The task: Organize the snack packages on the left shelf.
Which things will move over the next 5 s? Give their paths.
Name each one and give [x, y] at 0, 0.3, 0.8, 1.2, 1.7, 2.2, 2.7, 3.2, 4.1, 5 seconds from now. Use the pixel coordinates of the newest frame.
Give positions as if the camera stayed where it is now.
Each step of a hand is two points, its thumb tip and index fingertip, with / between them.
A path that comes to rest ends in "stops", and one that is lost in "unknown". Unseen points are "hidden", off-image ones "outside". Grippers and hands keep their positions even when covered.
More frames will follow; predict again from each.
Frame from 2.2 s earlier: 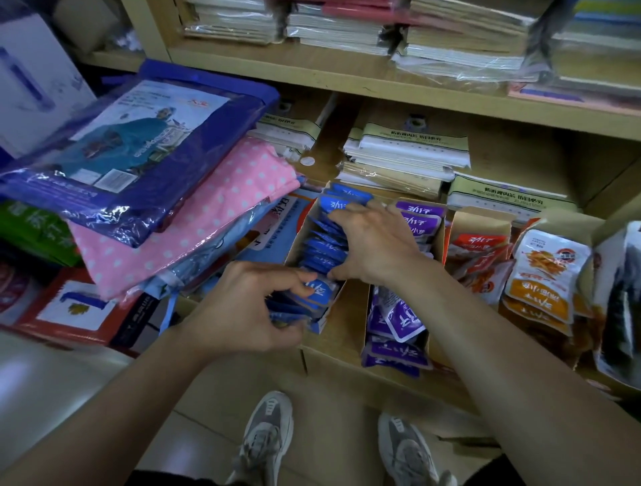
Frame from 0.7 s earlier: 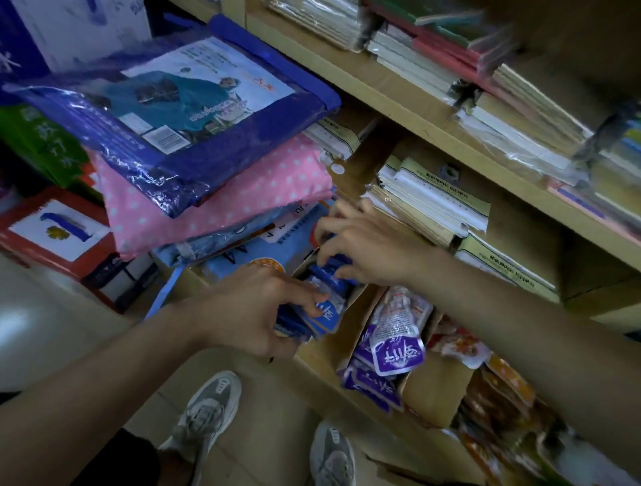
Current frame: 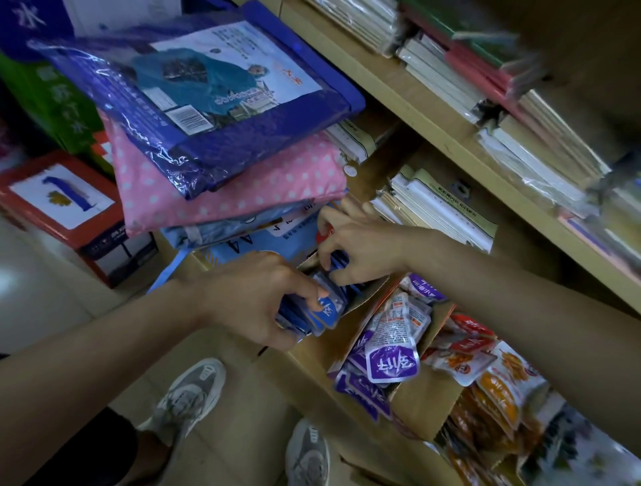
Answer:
bunch of blue snack packets: [314, 308] [315, 305] [319, 306] [324, 302] [320, 286] [328, 296] [330, 273] [334, 265] [328, 283] [333, 271]
blue snack packet: hidden hidden [349, 267] [352, 272] [365, 263] [371, 265] [375, 254] [388, 260] [388, 264] [378, 261]
left hand: [297, 337]/[319, 311] [305, 331]/[324, 300] [310, 330]/[333, 300] [319, 324]/[340, 298] [340, 293]/[334, 238] [360, 322]/[321, 235] [349, 291]/[340, 213] [359, 278]/[354, 218] [334, 279]/[332, 251] [348, 315]/[303, 294]
right hand: [325, 281]/[325, 268] [339, 274]/[336, 253] [345, 280]/[361, 262] [364, 269]/[364, 264] [377, 262]/[380, 259] [374, 274]/[380, 252] [382, 264]/[383, 259] [386, 278]/[395, 248] [348, 283]/[394, 238] [343, 284]/[385, 235]

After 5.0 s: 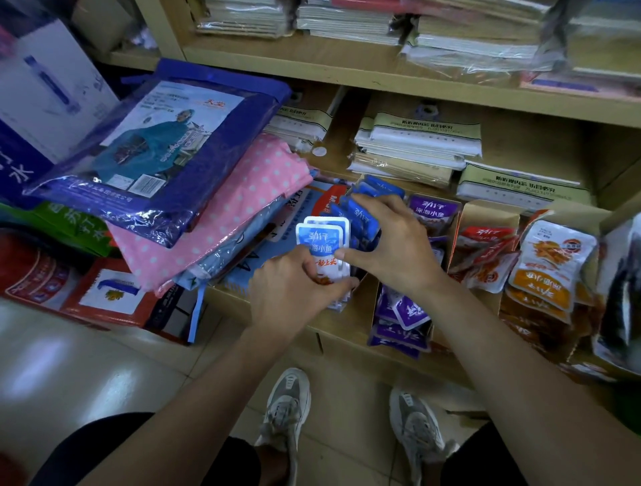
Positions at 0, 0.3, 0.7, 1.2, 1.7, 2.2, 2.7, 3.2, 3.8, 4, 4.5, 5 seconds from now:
bunch of blue snack packets: [324, 246] [321, 225] [337, 235] [331, 245] [332, 255] [332, 242] [340, 240] [362, 221] [368, 219] [366, 216] [363, 216] [360, 218]
left hand: [355, 279]/[307, 278] [344, 255]/[307, 251] [352, 279]/[318, 268] [357, 275]/[318, 219] [357, 274]/[327, 235] [356, 252]/[324, 200] [372, 260]/[323, 182] [388, 240]/[365, 196] [389, 239]/[367, 179] [387, 237]/[372, 182] [380, 235]/[377, 190] [382, 223]/[375, 195]
right hand: [339, 254]/[357, 193] [354, 253]/[359, 193] [367, 243]/[366, 193] [376, 236]/[363, 204] [374, 233]/[370, 210] [383, 225]/[368, 211] [396, 223]/[394, 200] [394, 210]/[390, 216] [398, 211]/[394, 207] [395, 213]/[392, 189] [412, 213]/[404, 213] [406, 198]/[400, 205]

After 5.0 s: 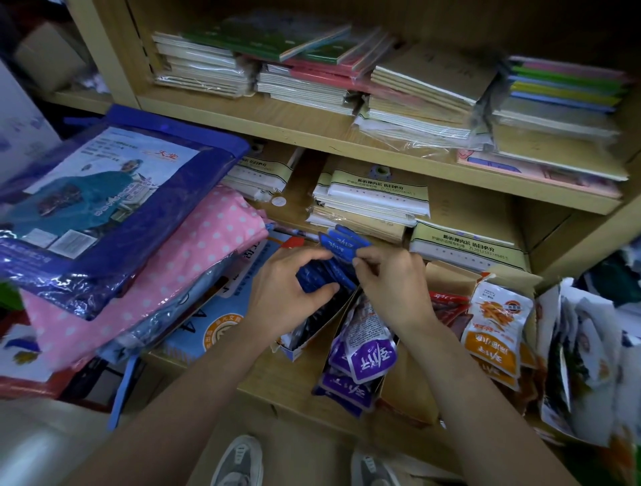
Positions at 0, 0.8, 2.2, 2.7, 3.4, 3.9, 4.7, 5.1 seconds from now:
bunch of blue snack packets: [316, 278] [307, 285] [282, 301] [277, 317] [279, 318] [262, 336] [276, 323] [279, 321]
blue snack packet: hidden hidden hidden [297, 294] [304, 291] [286, 316] [299, 291] [293, 301]
left hand: [337, 284]/[330, 254] [336, 289]/[305, 237] [306, 304]/[280, 270] [298, 334]/[285, 276] [295, 326]/[282, 296] [285, 342]/[267, 329] [306, 345]/[272, 275] [307, 346]/[281, 278]
right hand: [361, 258]/[356, 266] [353, 261]/[349, 248] [336, 275]/[336, 281] [308, 324]/[310, 278] [331, 291]/[329, 292] [300, 333]/[299, 314] [324, 290]/[327, 305] [312, 308]/[313, 311]

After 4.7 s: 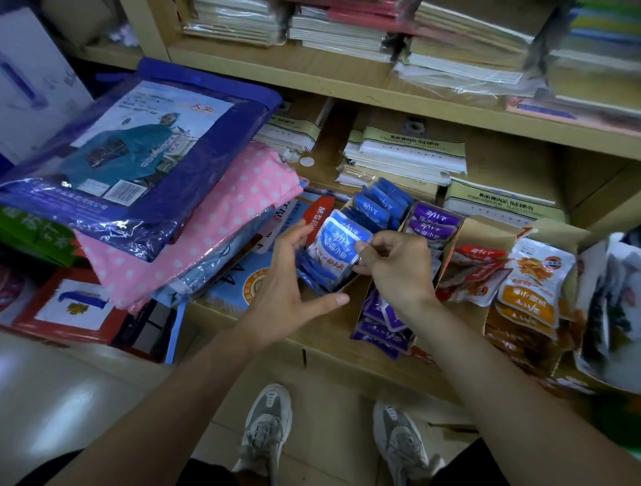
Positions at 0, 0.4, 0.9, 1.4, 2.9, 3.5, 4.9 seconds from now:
bunch of blue snack packets: [317, 273] [317, 272] [309, 324] [320, 302] [312, 340] [314, 335] [315, 327]
blue snack packet: [338, 243] [332, 252] [320, 308] hidden hidden hidden hidden
blue snack packet: hidden hidden hidden hidden [327, 305] [332, 304] [325, 292]
left hand: [345, 293]/[310, 228] [344, 297]/[318, 231] [312, 336]/[301, 272] [331, 293]/[314, 258] [303, 349]/[315, 313] [301, 344]/[306, 332] [300, 331]/[315, 319]
right hand: [360, 244]/[363, 258] [350, 259]/[350, 263] [328, 333]/[359, 273] [359, 297]/[363, 265] [352, 333]/[336, 325] [350, 317]/[343, 299] [352, 273]/[352, 276]

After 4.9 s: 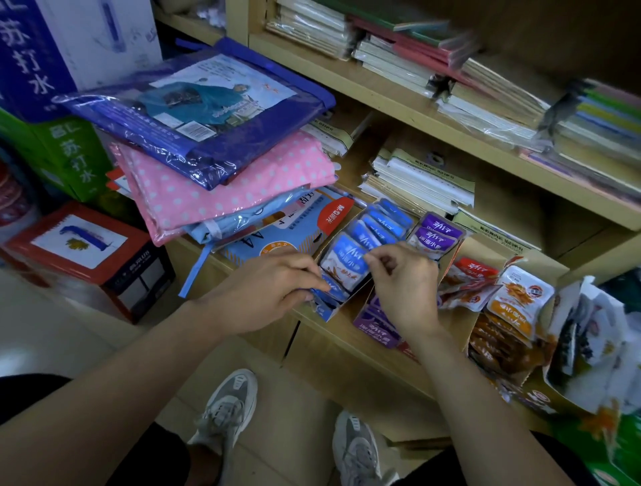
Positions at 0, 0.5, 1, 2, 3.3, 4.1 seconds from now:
bunch of blue snack packets: [327, 293] [330, 268] [339, 255] [340, 254] [344, 275] [338, 283]
blue snack packet: [347, 261] [367, 241] [366, 237] [373, 238] [373, 238] hidden
left hand: [312, 293]/[328, 286] [333, 250]/[340, 249] [341, 239]/[345, 224] [359, 275]/[330, 252] [342, 276]/[355, 231] [332, 268]/[342, 236]
right hand: [369, 255]/[368, 258] [385, 244]/[380, 245] [374, 254]/[373, 241] [371, 265]/[372, 230] [379, 265]/[387, 237] [355, 286]/[358, 262]

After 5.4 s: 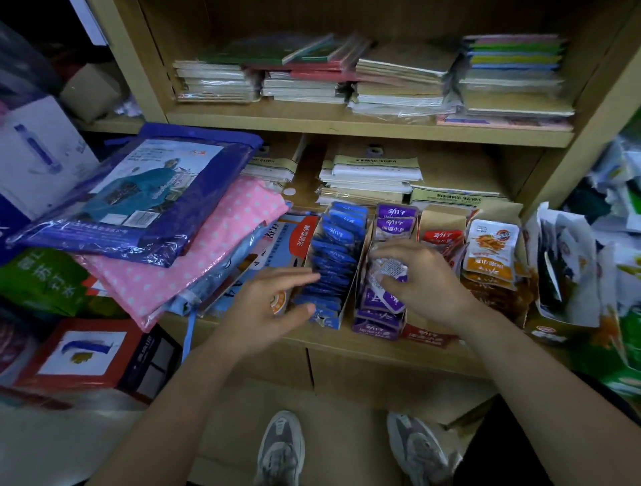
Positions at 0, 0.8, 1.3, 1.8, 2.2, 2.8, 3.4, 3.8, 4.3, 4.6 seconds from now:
left hand: [313, 303]/[318, 276] [355, 298]/[354, 280] [390, 311]/[389, 253] [377, 239]/[373, 239] [392, 243]/[387, 230] [380, 236]/[376, 234] [382, 253]/[379, 253] [397, 298]/[387, 276] [379, 256]/[381, 262] [388, 246]/[377, 247]
right hand: [381, 276]/[371, 248] [414, 287]/[399, 275] [408, 232]/[404, 235] [416, 220]/[412, 214] [409, 227]/[405, 223] [400, 244]/[402, 228] [404, 240]/[400, 231] [401, 239]/[405, 235] [405, 246]/[402, 241] [395, 253]/[403, 242]

